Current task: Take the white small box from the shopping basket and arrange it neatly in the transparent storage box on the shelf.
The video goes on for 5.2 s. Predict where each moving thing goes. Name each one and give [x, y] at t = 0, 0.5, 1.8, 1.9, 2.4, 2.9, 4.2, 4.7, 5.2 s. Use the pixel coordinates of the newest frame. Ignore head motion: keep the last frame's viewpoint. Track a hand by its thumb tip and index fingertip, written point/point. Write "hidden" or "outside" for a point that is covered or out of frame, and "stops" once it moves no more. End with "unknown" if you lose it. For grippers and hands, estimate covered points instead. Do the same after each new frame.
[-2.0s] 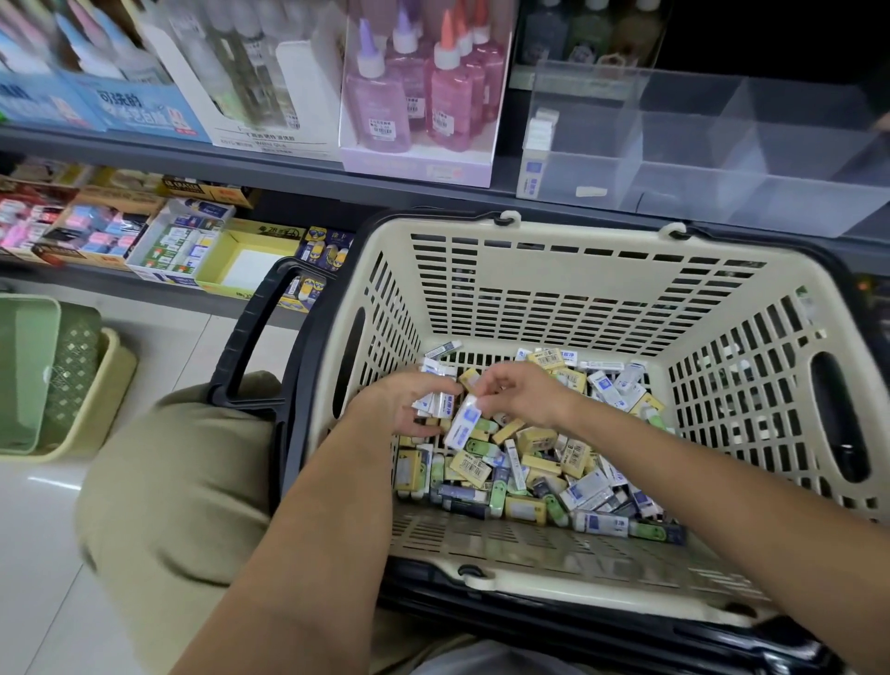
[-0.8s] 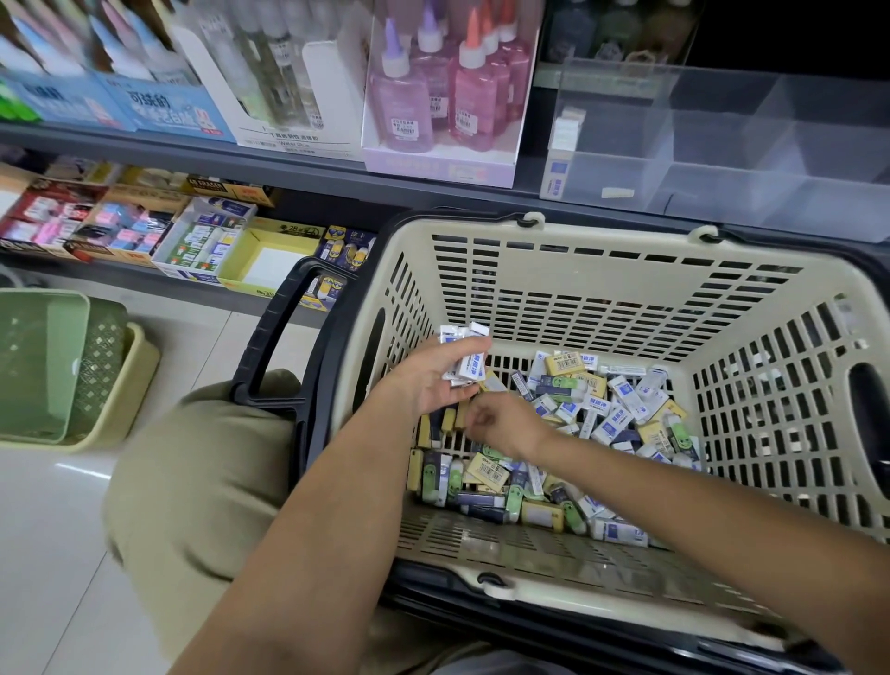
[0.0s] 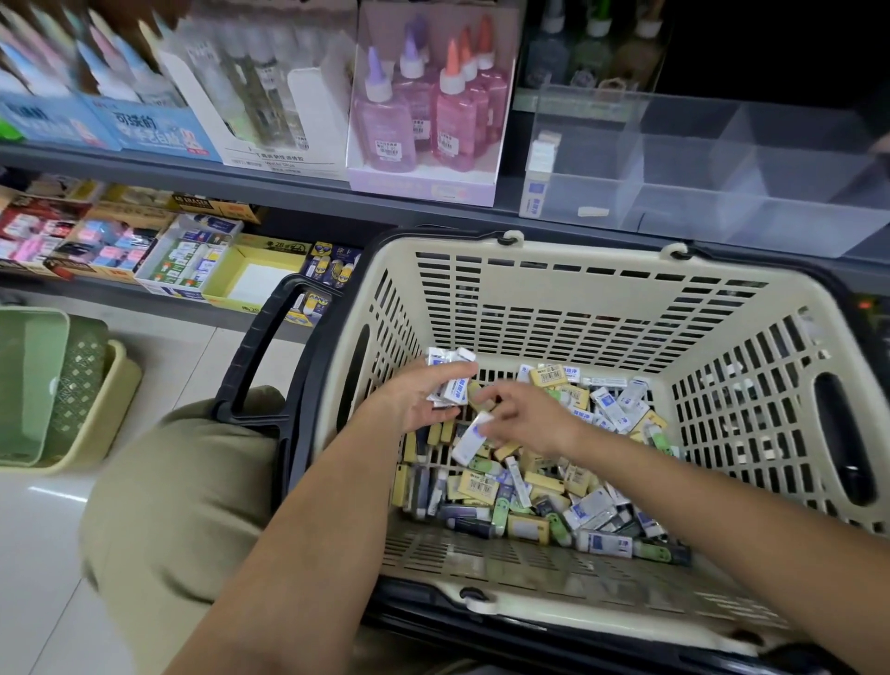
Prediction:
bunch of small white boxes: [449, 377] [497, 341] [461, 190] [466, 188] [478, 174] [502, 174] [489, 180] [491, 181] [516, 184]
small white box with blue label: [471, 438] [551, 332] [568, 130] [564, 132] [540, 133] stops
small white box with blue label: hidden hidden hidden hidden hidden [526, 156] [561, 171] [553, 190] hidden
left hand: [484, 371]/[470, 367] [538, 333]/[522, 330] [498, 171]/[483, 173] [503, 168]/[488, 171] [516, 153]/[497, 157] [547, 160]/[533, 158] [511, 178]/[506, 165] [513, 180]/[509, 166] [545, 175]/[547, 166]
right hand: [475, 430]/[471, 412] [570, 324]/[561, 310] [586, 122]/[573, 107] [581, 128]/[566, 113] [561, 152]/[552, 148] [527, 118]/[535, 158] [549, 141]/[578, 154] [541, 153]/[574, 183] [539, 151]/[554, 154]

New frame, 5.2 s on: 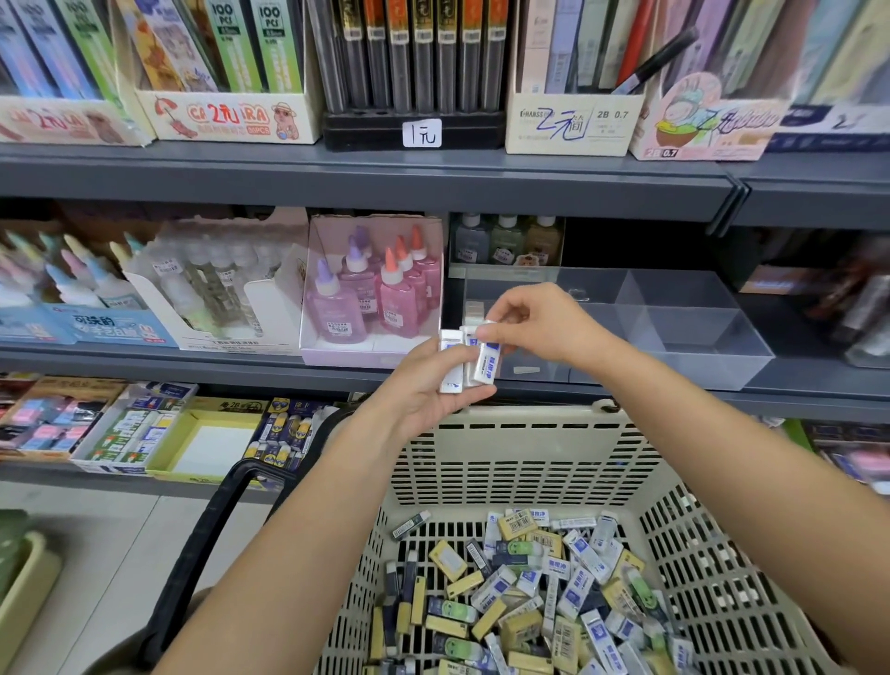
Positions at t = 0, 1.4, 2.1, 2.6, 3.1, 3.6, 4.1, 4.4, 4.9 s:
bunch of small white boxes: [456, 359] [431, 344] [439, 339] [439, 339] [456, 331] [504, 289] hidden hidden hidden
small white box with blue label: [487, 362] [510, 305] [500, 316] [493, 325] hidden hidden hidden hidden hidden
small white box with blue label: hidden hidden [462, 340] [517, 287] [493, 321] hidden hidden hidden hidden
left hand: [480, 351]/[481, 341] [451, 323]/[450, 332] [480, 346]/[464, 327] [444, 330]/[448, 322] [454, 346]/[460, 321] [464, 321]/[459, 301] [480, 353]/[460, 329] [470, 353]/[457, 331] [463, 351]/[461, 333]
right hand: [471, 334]/[485, 334] [510, 289]/[515, 287] [464, 313]/[490, 339] [525, 275]/[524, 270] [496, 300]/[493, 310] [515, 280]/[504, 268] [498, 307]/[489, 310] [504, 301]/[510, 318] [498, 314]/[497, 329]

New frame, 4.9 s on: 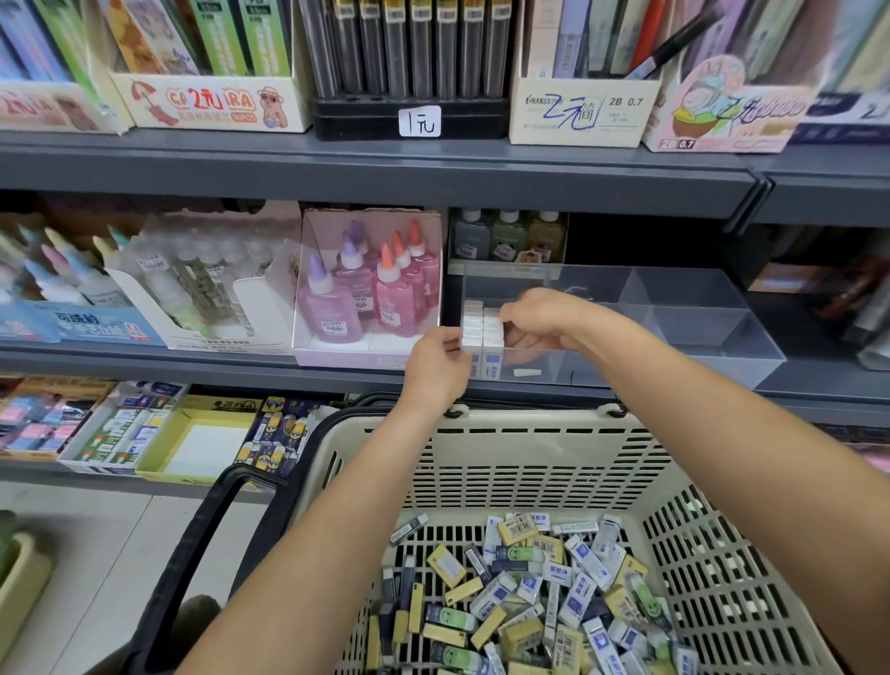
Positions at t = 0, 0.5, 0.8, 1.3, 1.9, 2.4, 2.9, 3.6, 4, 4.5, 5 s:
bunch of small white boxes: hidden hidden hidden hidden hidden [469, 546] [442, 537] [464, 541] [446, 531] [445, 553] [445, 572]
left hand: [463, 352]/[461, 332] [446, 391]/[448, 372] [465, 542]/[471, 534] [450, 586]/[457, 588] [473, 594]/[469, 566] [474, 560]/[473, 558] [444, 518]/[459, 522] [481, 527]/[488, 527] [466, 525]/[463, 517] [464, 548]/[463, 540] [488, 571]/[472, 568]
right hand: [500, 313]/[499, 328] [528, 329]/[506, 334] [504, 547]/[492, 549] [507, 655]/[484, 657] [510, 570]/[487, 545] [503, 557]/[497, 541] [498, 558]/[480, 525] [491, 518]/[481, 550] [508, 589]/[511, 601] [527, 663]/[519, 638] [527, 653]/[515, 634]

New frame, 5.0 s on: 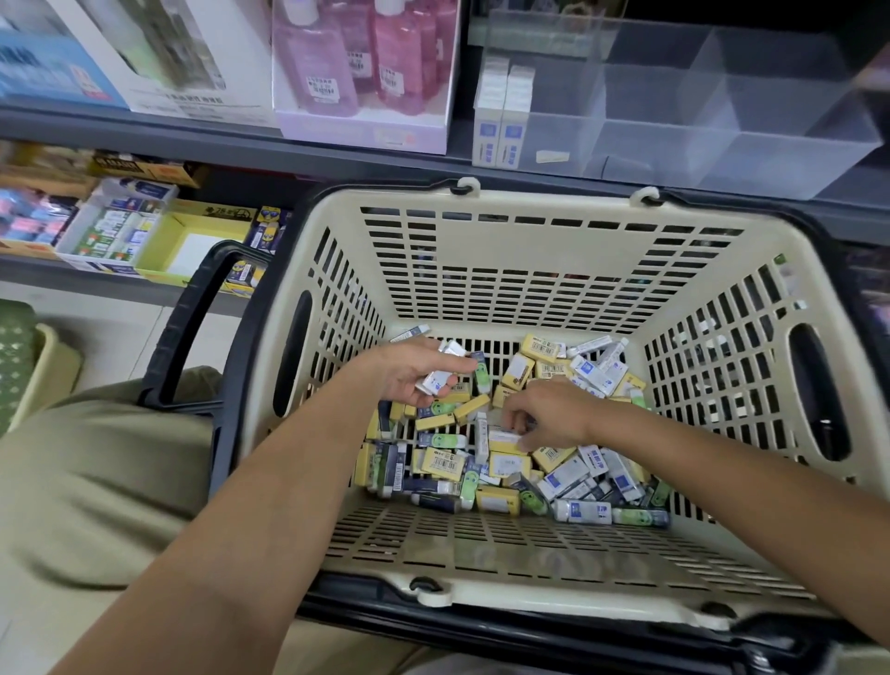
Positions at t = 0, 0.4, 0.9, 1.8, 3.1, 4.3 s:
bunch of small white boxes: [441, 369] [454, 385] [440, 380] [436, 363] [419, 336] [424, 334]
left hand: [482, 369]/[467, 369] [487, 377]/[482, 379] [466, 348]/[466, 371] [466, 362]/[457, 358] [448, 338]/[434, 329] [454, 335]/[446, 330]
right hand: [511, 438]/[502, 425] [484, 379]/[483, 359] [468, 395]/[467, 394] [474, 477]/[472, 449] [454, 484]/[434, 479] [458, 444]/[457, 431]

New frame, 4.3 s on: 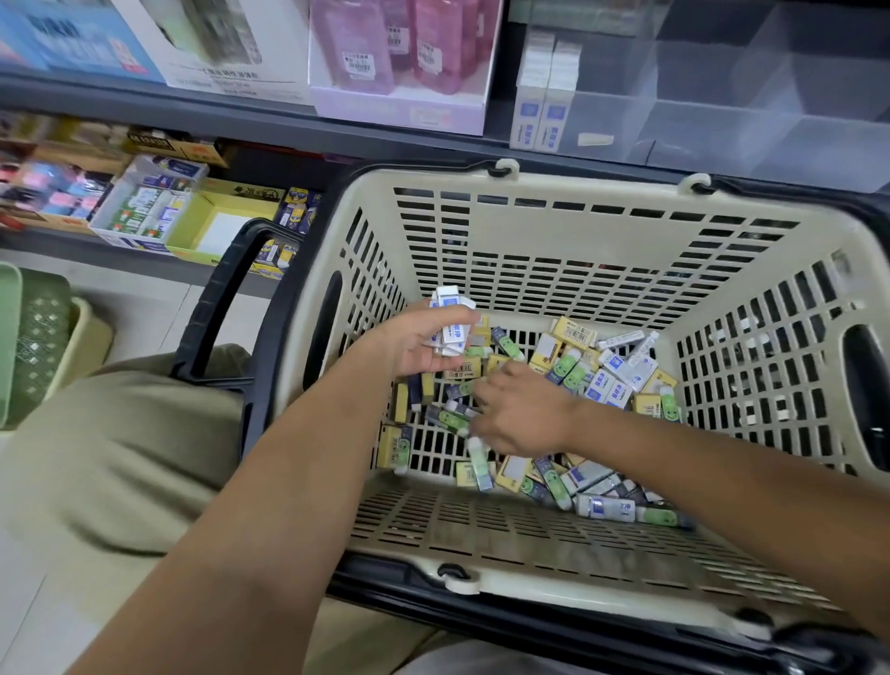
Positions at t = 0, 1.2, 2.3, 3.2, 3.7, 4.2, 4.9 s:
bunch of small white boxes: [451, 320] [457, 327] [522, 246] [529, 244] [514, 190] [499, 161] [523, 125]
small white box with blue label: hidden hidden [553, 244] [589, 232] [626, 14] [584, 36] [569, 37]
left hand: [482, 323]/[473, 317] [486, 330]/[477, 325] [557, 252]/[554, 235] [567, 251]/[562, 218] [555, 188]/[535, 164] [541, 155]/[524, 138] [569, 118]/[555, 107]
right hand: [480, 433]/[479, 420] [561, 388]/[554, 365] [566, 224]/[559, 206] [602, 191]/[588, 186] outside [608, 16]/[587, 4] [590, 24]/[577, 9]

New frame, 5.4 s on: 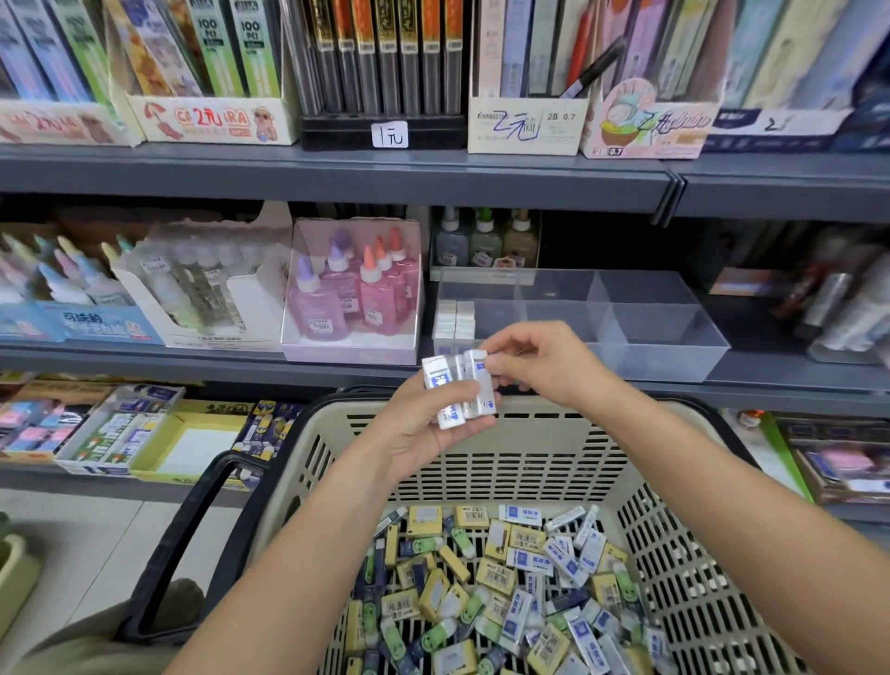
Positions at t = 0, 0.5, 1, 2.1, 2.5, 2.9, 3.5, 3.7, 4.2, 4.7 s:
bunch of small white boxes: [451, 388] [435, 396] [413, 394] [440, 366] [419, 370] [410, 381] [431, 372] [439, 371] [409, 372] [416, 356]
small white box with blue label: [481, 381] [494, 380] [481, 344] [481, 351] stops
small white box with blue label: hidden hidden hidden [477, 353] [491, 308] [485, 333] stops
small white box with blue label: hidden hidden hidden hidden hidden hidden [464, 359] [473, 361] [485, 317] [483, 323]
left hand: [484, 391]/[482, 368] [470, 396]/[455, 377] [448, 393]/[434, 374] [479, 360]/[471, 344] [456, 354]/[442, 350] [437, 361]/[428, 365] [461, 364]/[458, 352] [468, 360]/[468, 350] [422, 353]/[423, 355] [441, 354]/[443, 346]
right hand: [486, 361]/[479, 354] [498, 353]/[492, 353] [483, 323]/[477, 319] [487, 331]/[477, 341] [500, 295]/[494, 290] [493, 318]/[482, 332] [465, 318]/[467, 337] [481, 324]/[477, 335] [493, 302]/[489, 305] [474, 303]/[472, 313]

